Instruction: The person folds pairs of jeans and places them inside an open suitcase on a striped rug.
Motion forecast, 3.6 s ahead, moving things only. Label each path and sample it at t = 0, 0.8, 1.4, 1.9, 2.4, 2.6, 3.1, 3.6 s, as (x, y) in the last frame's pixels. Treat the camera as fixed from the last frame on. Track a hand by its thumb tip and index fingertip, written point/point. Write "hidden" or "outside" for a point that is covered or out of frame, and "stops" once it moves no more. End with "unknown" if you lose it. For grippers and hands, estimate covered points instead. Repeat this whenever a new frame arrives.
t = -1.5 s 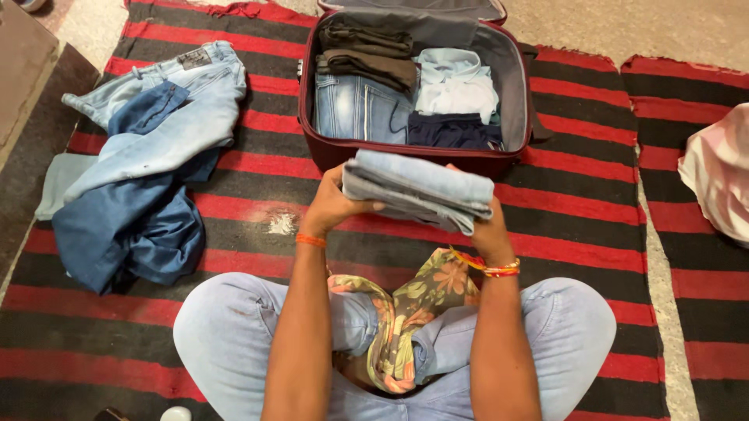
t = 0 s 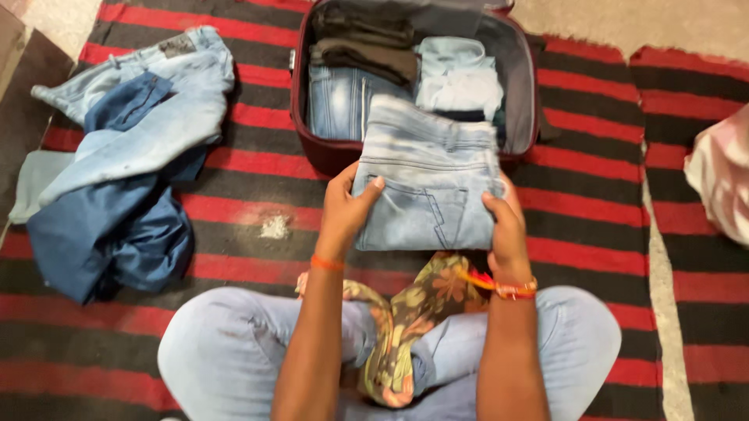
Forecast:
folded light blue jeans: (428, 178) (465, 119) (464, 90) (462, 80) (454, 106) (455, 102) (458, 104) (463, 106)
left hand: (382, 179)/(380, 159) (427, 110)/(427, 106) (429, 92)/(417, 69) (431, 100)/(436, 69) (454, 114)/(448, 85) (455, 113)/(447, 85) (464, 149)/(450, 122) (469, 169)/(450, 137)
right hand: (489, 195)/(484, 168) (508, 122)/(506, 115) (493, 108)/(503, 99) (477, 89)/(484, 68) (463, 115)/(471, 92) (459, 117)/(468, 92) (462, 120)/(465, 93) (452, 150)/(454, 125)

